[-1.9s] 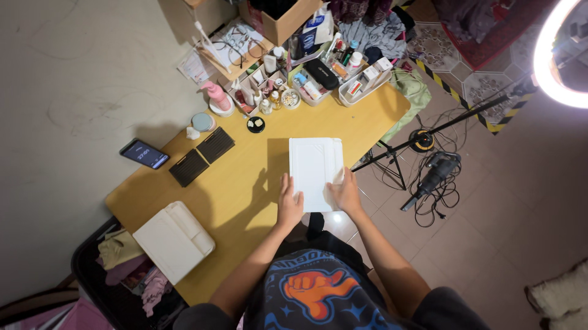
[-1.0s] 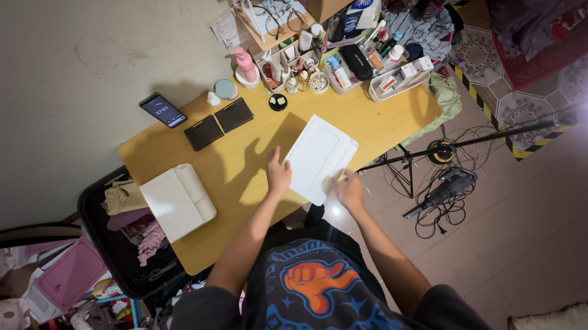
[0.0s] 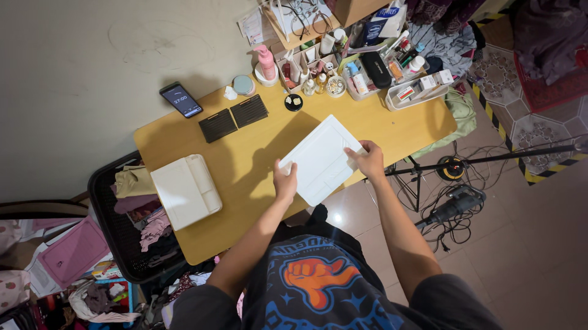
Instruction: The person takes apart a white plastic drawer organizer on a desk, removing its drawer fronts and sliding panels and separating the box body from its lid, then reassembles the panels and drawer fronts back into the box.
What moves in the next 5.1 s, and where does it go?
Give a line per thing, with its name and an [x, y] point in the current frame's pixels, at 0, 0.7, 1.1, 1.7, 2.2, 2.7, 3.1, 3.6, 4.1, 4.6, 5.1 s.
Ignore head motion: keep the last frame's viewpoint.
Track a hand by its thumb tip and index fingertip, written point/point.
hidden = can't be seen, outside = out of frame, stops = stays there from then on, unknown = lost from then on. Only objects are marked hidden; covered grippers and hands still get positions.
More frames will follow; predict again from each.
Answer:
white plastic organizer box: [321, 161] [322, 153] [314, 154] [316, 153] [313, 155] [310, 158] [309, 157] [308, 158] [308, 157] [311, 152] [312, 153]
white organizer lid: [321, 159] [294, 169] [277, 169] hidden hidden hidden hidden hidden hidden hidden hidden
left hand: [295, 164]/[279, 159] [280, 159]/[269, 159] [278, 161]/[272, 158] [294, 162]/[276, 150] [292, 163]/[278, 143] [292, 162]/[284, 142] [292, 161]/[283, 142] [290, 161]/[283, 143] [289, 160]/[272, 142] [300, 172]/[280, 159] [299, 172]/[289, 161]
right hand: [347, 149]/[356, 148] [310, 173]/[330, 155] [291, 182]/[310, 166] [292, 185]/[307, 166] [296, 154]/[301, 138] [292, 149]/[292, 139] [292, 149]/[292, 139] [292, 150]/[292, 141] [292, 148]/[293, 135] [335, 156]/[358, 146] [332, 158]/[343, 154]

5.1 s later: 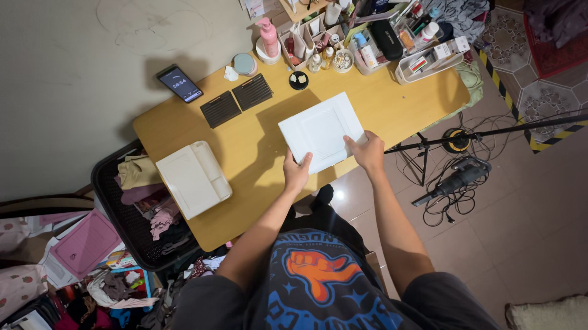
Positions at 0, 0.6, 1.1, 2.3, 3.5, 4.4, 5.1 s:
white plastic organizer box: [323, 133] [322, 126] [320, 129] [316, 128] [308, 146] [294, 156] [295, 155]
left hand: [310, 153]/[299, 142] [305, 149]/[292, 133] [289, 125]/[280, 123] [296, 157]/[283, 135] [286, 182]/[276, 159] [273, 173]/[264, 167] [276, 147]/[260, 135]
right hand: [345, 138]/[356, 133] [344, 136]/[358, 142] [349, 118]/[362, 118] [350, 144]/[353, 142] [338, 177]/[341, 170] [327, 182]/[330, 176] [319, 160]/[327, 155]

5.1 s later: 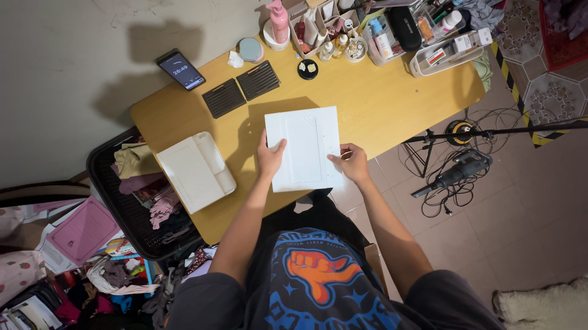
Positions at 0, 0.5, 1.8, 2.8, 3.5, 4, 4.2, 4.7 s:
white plastic organizer box: [304, 149] [303, 150] [308, 148] [308, 149] [303, 152] [304, 134] [306, 137] [307, 143]
left hand: [285, 140]/[268, 127] [285, 142]/[267, 129] [284, 120]/[283, 111] [283, 119]/[279, 114] [276, 124]/[270, 121] [283, 154]/[265, 132] stops
right hand: [329, 156]/[337, 150] [339, 149]/[339, 148] [316, 119]/[328, 105] [314, 118]/[323, 107] [333, 117]/[334, 115] [338, 148]/[342, 133] [337, 154]/[341, 139] [337, 154]/[344, 142]

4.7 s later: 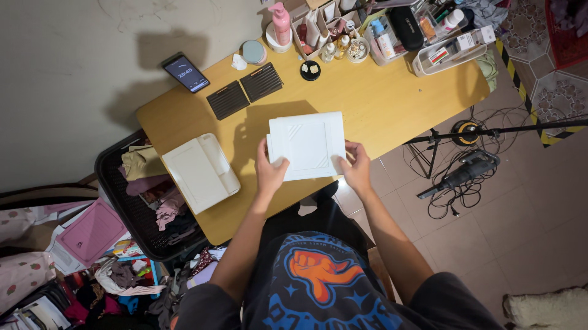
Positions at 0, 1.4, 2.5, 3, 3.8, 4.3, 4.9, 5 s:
white plastic organizer box: [308, 147] [307, 143] [318, 147] [310, 147] [310, 132] [309, 149] stops
white organizer lid: [270, 149] [274, 154] [276, 154] [276, 155] [276, 125] [277, 145] stops
left hand: [286, 159]/[264, 138] [287, 130]/[278, 113] [286, 131]/[276, 115] [288, 133]/[277, 115] [281, 163]/[272, 141] [283, 150]/[263, 141] [289, 132]/[277, 136] [288, 131]/[277, 135]
right hand: [338, 157]/[344, 144] [319, 127]/[334, 106] [322, 126]/[340, 107] [335, 111]/[343, 114] [328, 165]/[340, 140] [329, 179]/[337, 157] [331, 130]/[349, 115] [327, 127]/[346, 109]

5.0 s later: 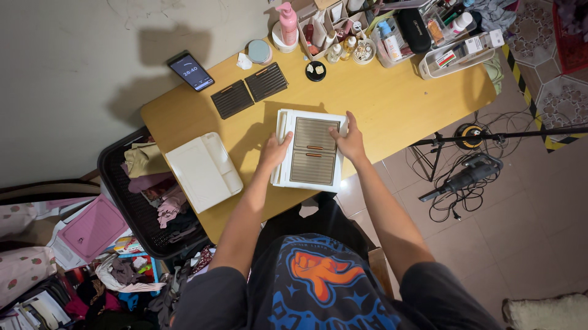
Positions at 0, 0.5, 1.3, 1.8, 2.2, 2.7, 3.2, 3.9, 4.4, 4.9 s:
white plastic organizer box: [311, 150] [311, 150] [309, 152] [297, 146] [296, 145] [301, 144] [305, 148] [302, 154] stops
white organizer lid: [279, 146] [278, 146] [275, 134] [276, 128] [286, 134] [298, 140] [304, 147] [301, 152] [302, 154] [305, 156]
left hand: [291, 133]/[280, 136] [288, 132]/[280, 136] [296, 136]/[274, 129] [309, 146]/[286, 124] [320, 154]/[299, 130] [329, 165]/[313, 140] [328, 177]/[319, 153] [275, 161]/[253, 155] [270, 161]/[272, 164] [274, 163]/[271, 160]
right hand: [331, 130]/[350, 112] [330, 130]/[346, 113] [341, 138]/[337, 137] [336, 151]/[327, 144] [338, 158]/[329, 153] [338, 164]/[338, 166] [340, 163]/[331, 164] [345, 146]/[350, 140] [332, 147]/[339, 148] [333, 151]/[345, 148]

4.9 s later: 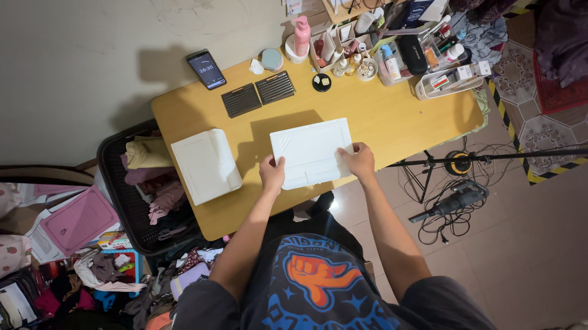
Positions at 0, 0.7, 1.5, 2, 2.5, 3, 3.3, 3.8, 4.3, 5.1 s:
white plastic organizer box: [313, 154] [315, 154] [317, 152] [321, 150] [324, 149] [329, 144] [329, 144] [329, 144] [331, 141] [334, 138]
white organizer lid: [313, 153] [315, 151] [317, 150] [321, 148] [324, 147] [330, 143] [330, 143] [330, 143] [331, 140] [334, 137]
left hand: [283, 159]/[279, 156] [285, 145]/[278, 153] [283, 140]/[284, 149] [282, 173]/[281, 154] [297, 183]/[291, 163] [301, 176]/[295, 165] [290, 162]/[287, 152] [286, 140]/[294, 146] [299, 144]/[298, 150] [303, 149]/[302, 148]
right hand: [341, 151]/[352, 150] [339, 142]/[348, 152] [339, 140]/[351, 145] [295, 171]/[299, 140] [293, 178]/[288, 166] [297, 168]/[288, 161] [299, 169]/[288, 158] [299, 170]/[291, 149] [291, 127]/[302, 113] [292, 123]/[300, 111]

